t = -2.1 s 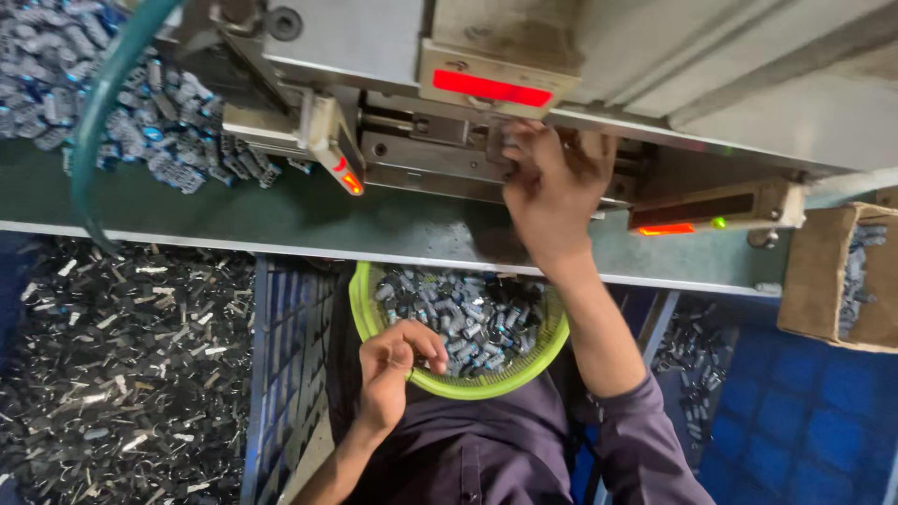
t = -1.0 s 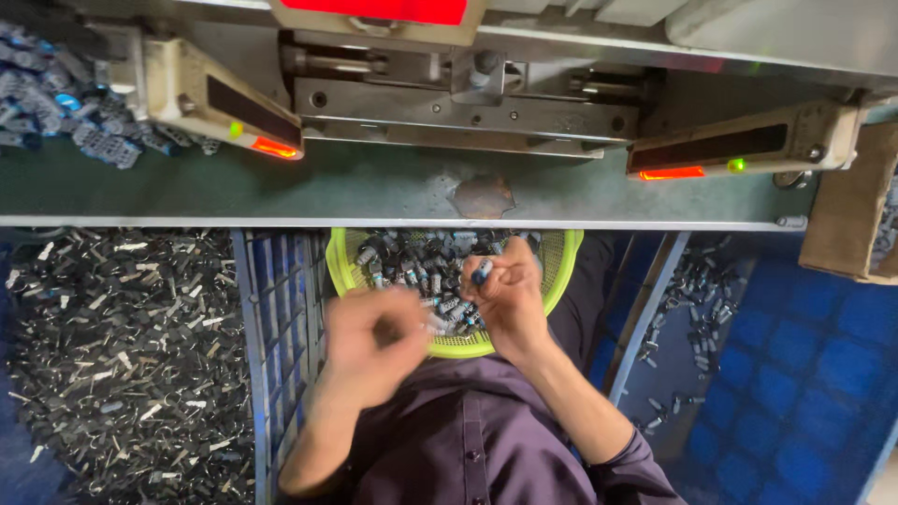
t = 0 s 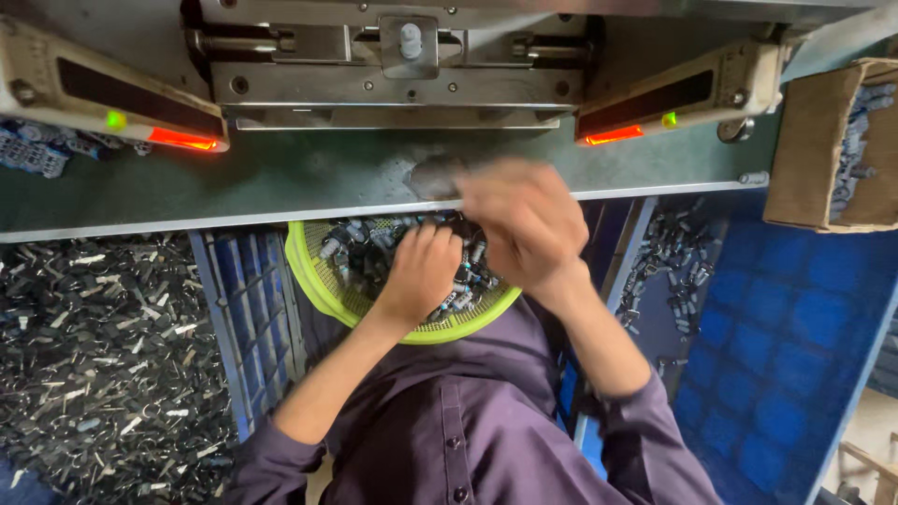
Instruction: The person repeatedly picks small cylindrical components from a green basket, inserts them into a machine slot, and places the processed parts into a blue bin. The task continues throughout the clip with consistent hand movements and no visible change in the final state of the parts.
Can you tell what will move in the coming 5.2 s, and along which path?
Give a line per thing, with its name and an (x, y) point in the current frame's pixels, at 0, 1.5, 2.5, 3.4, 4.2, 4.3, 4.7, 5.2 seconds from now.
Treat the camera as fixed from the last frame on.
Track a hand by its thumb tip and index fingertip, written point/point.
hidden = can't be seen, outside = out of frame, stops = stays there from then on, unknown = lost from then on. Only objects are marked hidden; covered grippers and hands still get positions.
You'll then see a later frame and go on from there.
small grey-blue cylindrical component: hidden (462, 271) (440, 34) (430, 26) hidden hidden hidden hidden
small grey-blue cylindrical component: hidden hidden hidden (445, 268) (421, 24) (422, 30) (413, 41) (413, 41)
left hand: (447, 259)/(450, 255) (422, 281)/(422, 273) (399, 287)/(406, 283) (430, 278)/(425, 274) (435, 266)/(434, 249) (454, 254)/(457, 240) (484, 205)/(495, 187) (445, 281)/(449, 260)
right hand: (485, 201)/(474, 201) (466, 278)/(476, 257) (461, 32)/(438, 16) (463, 260)/(467, 249) (453, 20)/(441, 14) (452, 40)/(435, 35) (495, 189)/(500, 184) (462, 302)/(474, 266)

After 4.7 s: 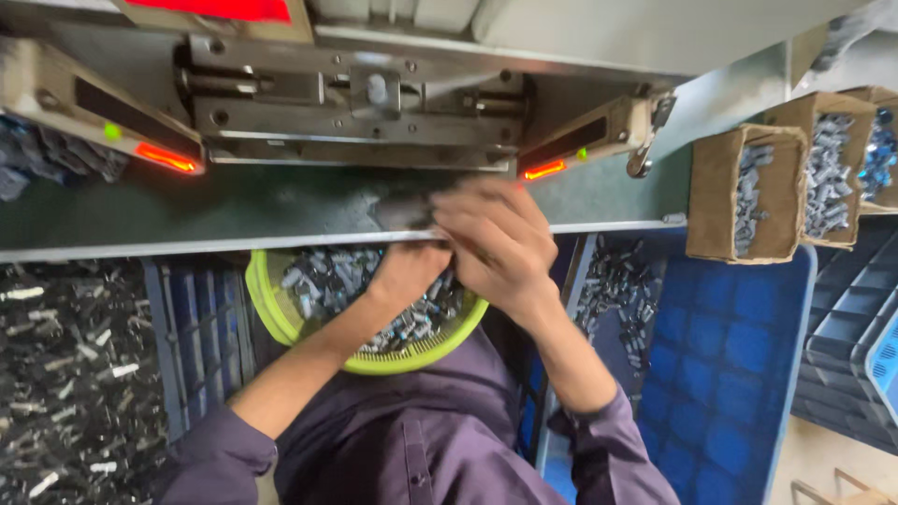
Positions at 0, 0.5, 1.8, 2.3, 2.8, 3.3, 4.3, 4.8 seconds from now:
small grey-blue cylindrical component: hidden (417, 316) (423, 284) (439, 250) (397, 90) (389, 95) hidden hidden
small grey-blue cylindrical component: hidden hidden hidden hidden hidden (381, 308) (405, 121) (393, 91)
left hand: (441, 242)/(451, 227) (403, 313)/(408, 292) (395, 298)/(385, 287) (352, 304)/(353, 297) (381, 311)/(389, 330) (363, 318)/(362, 311) (157, 325)/(247, 298) (329, 303)/(336, 298)
right hand: (448, 223)/(451, 217) (420, 334)/(431, 298) (430, 281)/(440, 274) (429, 254)/(452, 229) (417, 102)/(403, 86) (377, 310)/(371, 294) (429, 143)/(430, 126) (414, 94)/(409, 89)

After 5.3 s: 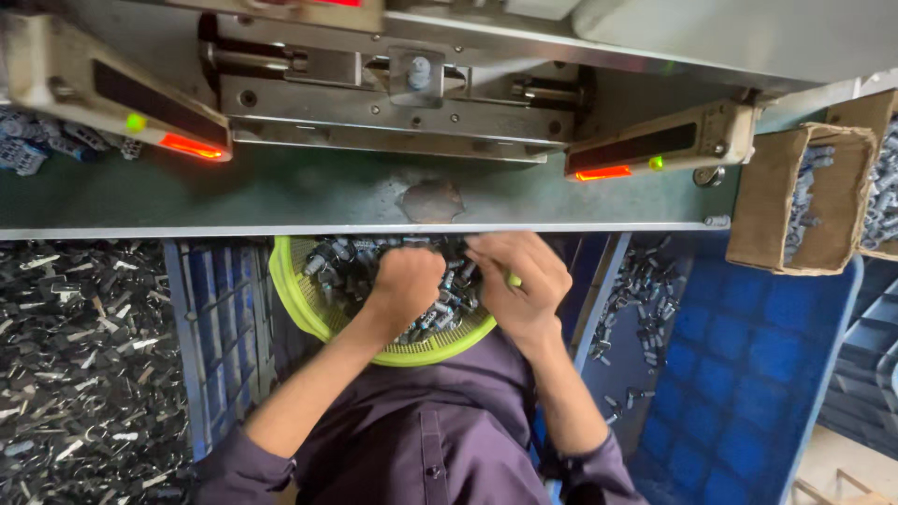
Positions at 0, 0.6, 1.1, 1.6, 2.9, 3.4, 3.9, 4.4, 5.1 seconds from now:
small grey-blue cylindrical component: hidden (441, 297) (452, 294) (475, 246) (438, 59) hidden hidden hidden hidden
small grey-blue cylindrical component: hidden hidden hidden hidden (425, 294) (449, 274) (427, 63) (423, 72) (423, 72)
left hand: (432, 272)/(431, 274) (427, 304)/(424, 287) (430, 298)/(431, 293) (372, 314)/(366, 312) (417, 304)/(407, 288) (382, 334)/(384, 330) (49, 392)/(182, 405) (387, 301)/(384, 290) (416, 322)/(408, 290)
right hand: (483, 248)/(482, 241) (451, 302)/(457, 287) (454, 294)/(476, 281) (472, 252)/(481, 229) (434, 298)/(459, 290) (453, 273)/(462, 263) (448, 60)/(450, 60) (450, 229)/(442, 246) (466, 299)/(454, 291)

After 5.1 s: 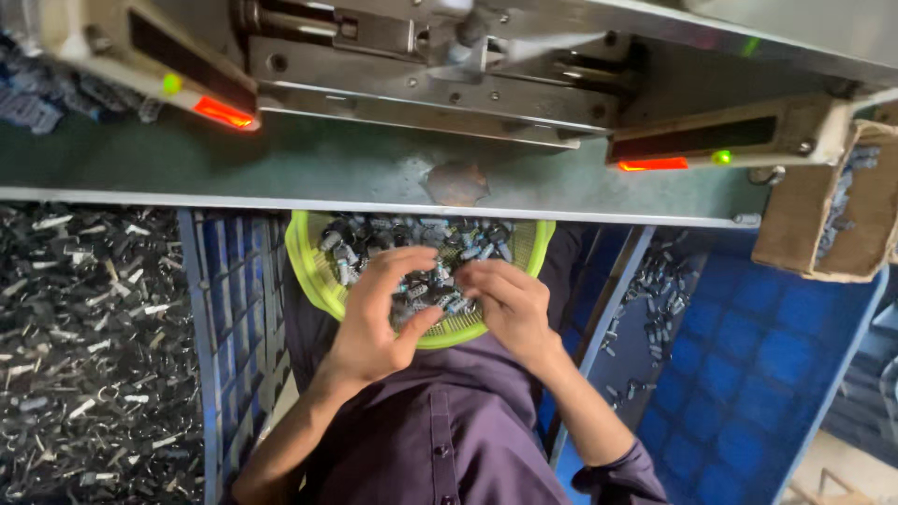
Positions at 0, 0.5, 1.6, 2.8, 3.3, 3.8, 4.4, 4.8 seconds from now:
small grey-blue cylindrical component: hidden (459, 267) (475, 50) hidden hidden hidden hidden hidden
small grey-blue cylindrical component: hidden hidden (433, 272) (454, 42) (450, 39) hidden hidden hidden
small grey-blue cylindrical component: hidden hidden hidden hidden (457, 280) (476, 244) (471, 39) (471, 39)
left hand: (434, 306)/(427, 273) (423, 287)/(418, 283) (419, 278)/(412, 265) (417, 291)/(432, 278) (440, 291)/(437, 283) (395, 278)/(397, 269) (395, 276)/(406, 289) (416, 281)/(416, 272)
right hand: (481, 284)/(470, 275) (455, 264)/(477, 255) (450, 275)/(461, 262) (514, 92)/(481, 61) (457, 286)/(468, 269) (475, 244)/(498, 231) (508, 143)/(487, 140) (444, 287)/(437, 280)

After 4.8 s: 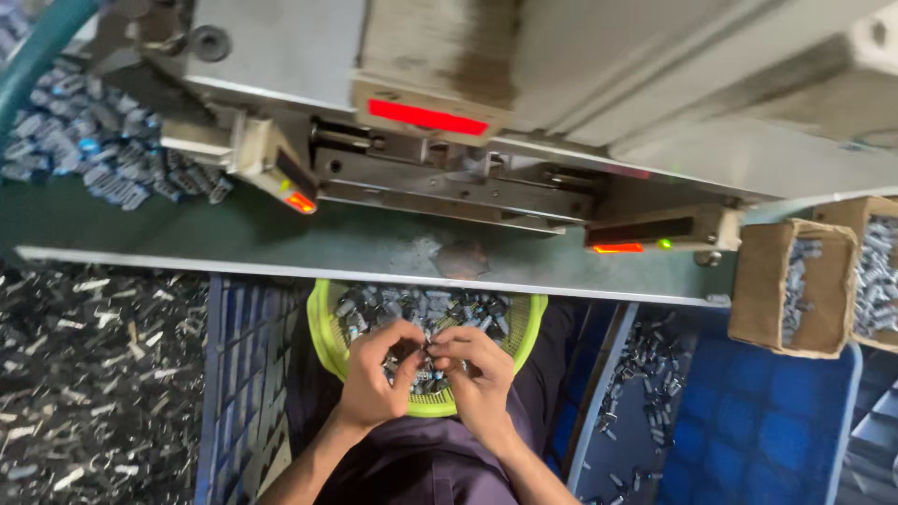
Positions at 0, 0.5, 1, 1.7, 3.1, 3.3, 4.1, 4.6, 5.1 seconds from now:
small grey-blue cylindrical component: (427, 346) (467, 315) (482, 156) (479, 156) hidden hidden hidden hidden hidden
small grey-blue cylindrical component: hidden hidden hidden hidden (462, 316) (512, 233) (476, 161) (476, 161) hidden
small grey-blue cylindrical component: hidden hidden hidden hidden hidden hidden (427, 334) (439, 336) (472, 156)
left hand: (422, 350)/(422, 341) (273, 377)/(301, 385) (347, 367)/(383, 358) (370, 351)/(377, 351) (409, 354)/(408, 346) (398, 340)/(404, 331) (414, 356)/(412, 326) (379, 377)/(379, 369) (411, 348)/(404, 332)
right hand: (446, 358)/(440, 351) (466, 312)/(482, 306) (506, 168)/(483, 150) (416, 328)/(413, 319) (457, 316)/(473, 300) (519, 237)/(542, 237) (444, 339)/(448, 334) (438, 339)/(450, 327) (492, 155)/(489, 153)

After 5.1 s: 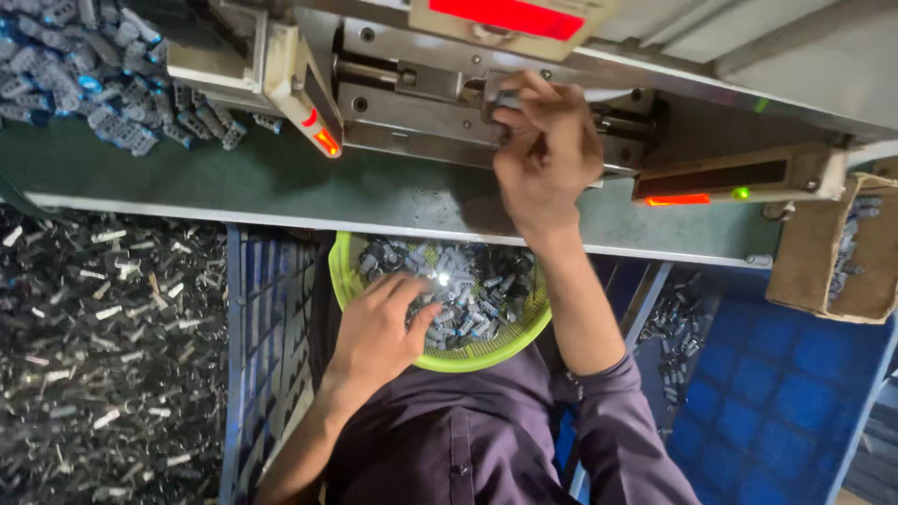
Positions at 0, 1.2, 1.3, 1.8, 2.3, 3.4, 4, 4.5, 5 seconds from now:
small grey-blue cylindrical component: hidden (447, 295) (448, 302) (472, 297) (545, 199) (519, 82) hidden hidden hidden
small grey-blue cylindrical component: hidden hidden hidden hidden hidden (471, 294) (530, 143) (513, 95) (513, 95)
left hand: (435, 304)/(427, 288) (443, 294)/(434, 280) (451, 311)/(435, 292) (446, 309)/(459, 299) (428, 311)/(436, 306) (443, 308)/(446, 294) (343, 318)/(371, 293) (463, 265)/(463, 264) (470, 320)/(474, 307)
right hand: (530, 93)/(529, 89) (454, 303)/(447, 284) (462, 296)/(460, 287) (480, 297)/(486, 290) (555, 191)/(588, 194) (475, 298)/(492, 289) (532, 152)/(552, 135) (535, 141)/(524, 130) (500, 319)/(504, 289)

